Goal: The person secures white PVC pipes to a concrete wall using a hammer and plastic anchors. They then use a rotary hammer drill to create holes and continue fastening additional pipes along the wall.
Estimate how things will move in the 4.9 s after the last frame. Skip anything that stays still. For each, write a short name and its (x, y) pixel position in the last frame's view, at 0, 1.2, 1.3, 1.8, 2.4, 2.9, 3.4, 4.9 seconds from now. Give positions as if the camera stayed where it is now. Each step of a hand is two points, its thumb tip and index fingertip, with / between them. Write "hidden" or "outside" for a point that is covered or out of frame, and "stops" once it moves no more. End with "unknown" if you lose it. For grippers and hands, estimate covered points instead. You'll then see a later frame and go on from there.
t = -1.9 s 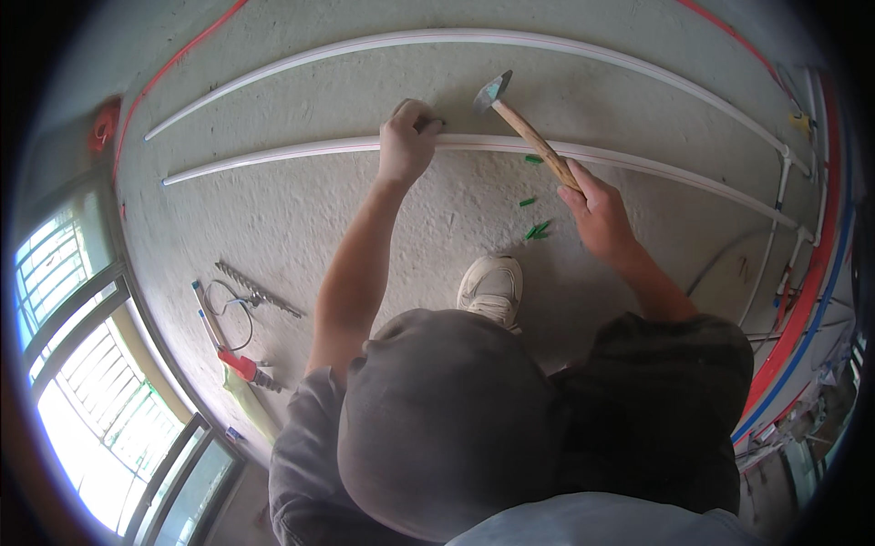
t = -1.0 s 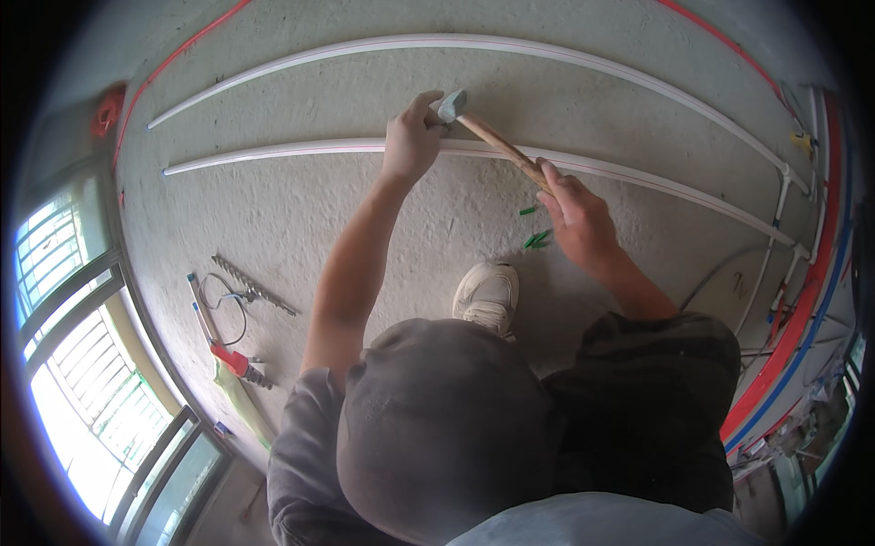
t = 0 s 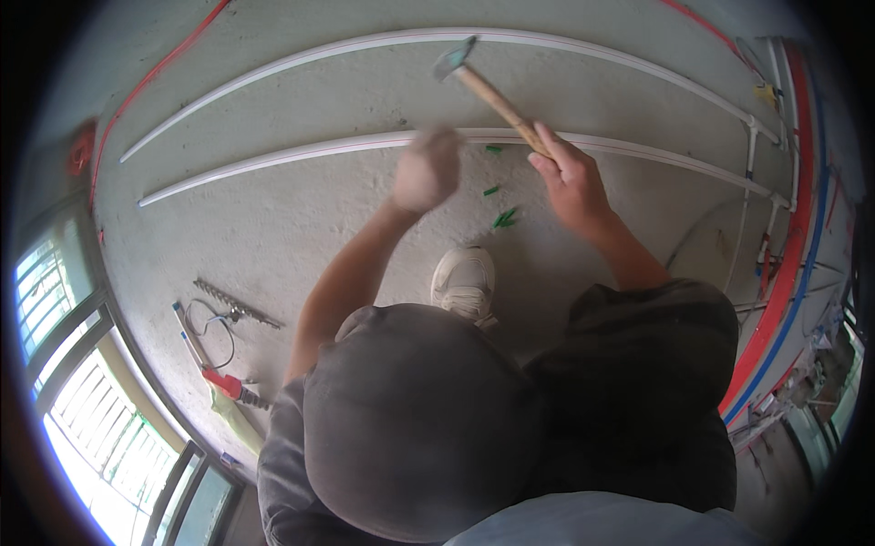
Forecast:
wooden-handled hammer: (498, 104) (698, 111) (698, 112) (700, 115) (706, 108) (713, 99) (695, 121) (232, 143)
long white PVC pipe: (465, 135) (465, 135) (465, 135) (465, 135) (465, 135) (465, 135) (465, 135) (246, 165)
green plastic anchor: (494, 147) (676, 55) (676, 58) (674, 73) hidden hidden hidden hidden
left hand: (449, 154)/(456, 138) (671, 55)/(675, 52) (672, 58)/(676, 57) (670, 71)/(673, 70) (670, 66)/(682, 57) (669, 60)/(678, 42) (545, 112)/(547, 101) (192, 173)/(190, 173)
right hand: (534, 155)/(535, 118) (692, 149)/(702, 138) (692, 150)/(701, 138) (694, 152)/(705, 140) (702, 155)/(717, 132) (697, 153)/(714, 131) (693, 143)/(703, 121) (256, 161)/(265, 147)

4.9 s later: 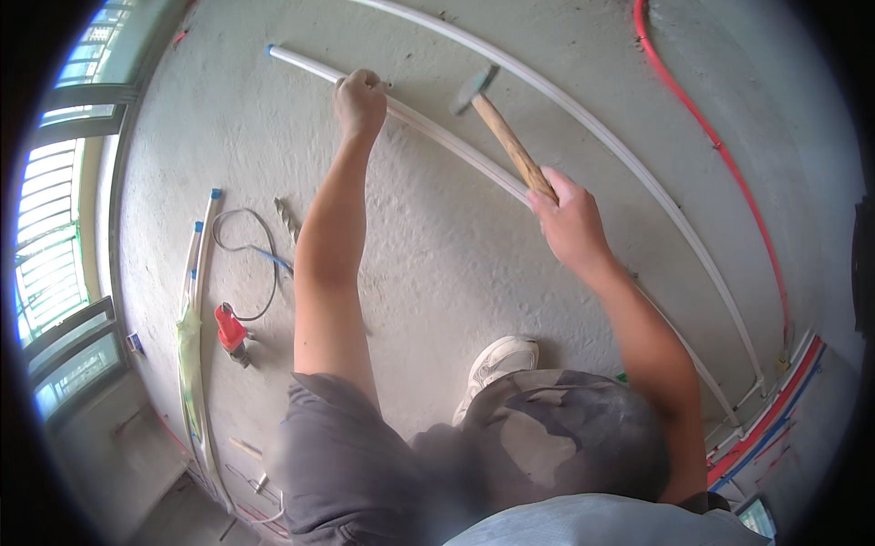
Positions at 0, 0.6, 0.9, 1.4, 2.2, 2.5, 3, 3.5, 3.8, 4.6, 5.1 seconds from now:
wooden-handled hammer: (509, 141) (426, 96) (431, 71) (448, 79) (691, 266) (676, 195) (639, 202) (689, 253) (686, 263) (682, 241) (720, 270)
long white PVC pipe: (561, 98) (561, 98) (561, 98) (561, 98) (561, 98) (561, 98) (561, 98) (561, 98) (561, 98) (649, 203) (657, 190)
long white PVC pipe: (485, 165) (456, 145) (462, 144) (493, 154) (512, 211) stops
green plastic anchor: hidden hidden hidden hidden hidden hidden (537, 98) (642, 182) (673, 196) hidden hidden
left hand: (378, 85)/(375, 82) (387, 85)/(373, 65) (370, 102)/(352, 74) (361, 89)/(348, 70) (592, 382)/(606, 377) (601, 376)/(608, 371) (543, 106)/(549, 99) (644, 184)/(647, 178) (670, 197)/(673, 194) (627, 183)/(639, 172) (599, 143)/(623, 141)
right hand: (531, 195)/(536, 182) (466, 128)/(460, 95) (467, 122)/(453, 78) (471, 119)/(462, 83) (686, 310)/(697, 290) (675, 246)/(685, 227) (643, 258)/(656, 231) (668, 293)/(680, 281) (668, 303)/(682, 292) (670, 294)/(697, 268) (698, 298)/(720, 283)

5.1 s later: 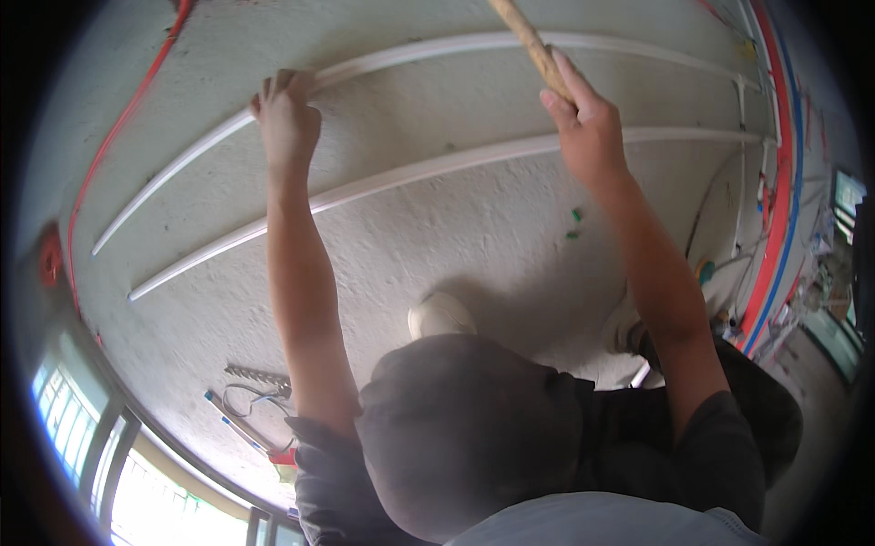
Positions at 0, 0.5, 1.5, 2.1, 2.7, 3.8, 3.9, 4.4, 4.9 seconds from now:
wooden-handled hammer: (526, 35) (530, 17) (174, 156) (152, 176) (154, 190) (484, 59) (645, 124) (699, 255) (668, 241)
long white PVC pipe: (383, 59) (320, 79) (266, 125) (228, 145) (219, 150) (297, 80) (395, 27) stops
long white PVC pipe: (417, 171) (417, 171) (417, 171) (417, 171) (417, 171) (417, 171) (417, 171) (444, 148) (687, 113)
green plastic anchor: (577, 214) (381, 188) (148, 192) hidden hidden hidden hidden hidden hidden
left hand: (295, 106)/(309, 75) (570, 226)/(573, 216) (157, 182)/(157, 180) (152, 186)/(144, 185) (149, 200)/(129, 202) (158, 182)/(149, 180) (157, 180)/(147, 178) (348, 188)/(350, 166) (315, 180)/(308, 151)
right hand: (540, 90)/(546, 47) (554, 83)/(556, 50) (230, 149)/(214, 122) (181, 167)/(165, 150) (189, 164)/(164, 155) (567, 65)/(543, 42) (692, 126)/(682, 108) (711, 277)/(718, 276) (659, 272)/(661, 272)

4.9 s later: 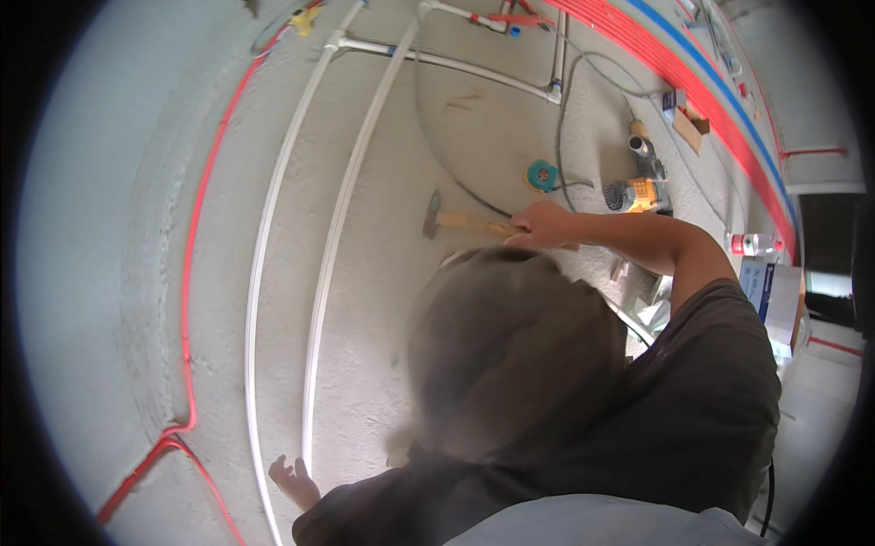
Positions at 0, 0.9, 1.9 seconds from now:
wooden-handled hammer: (481, 224) (507, 222) (507, 222)
left hand: (297, 461)/(282, 454) (267, 313)/(263, 291) (291, 235)/(283, 219)
right hand: (514, 242)/(523, 230) (599, 97)/(611, 85) (506, 119)/(515, 97)

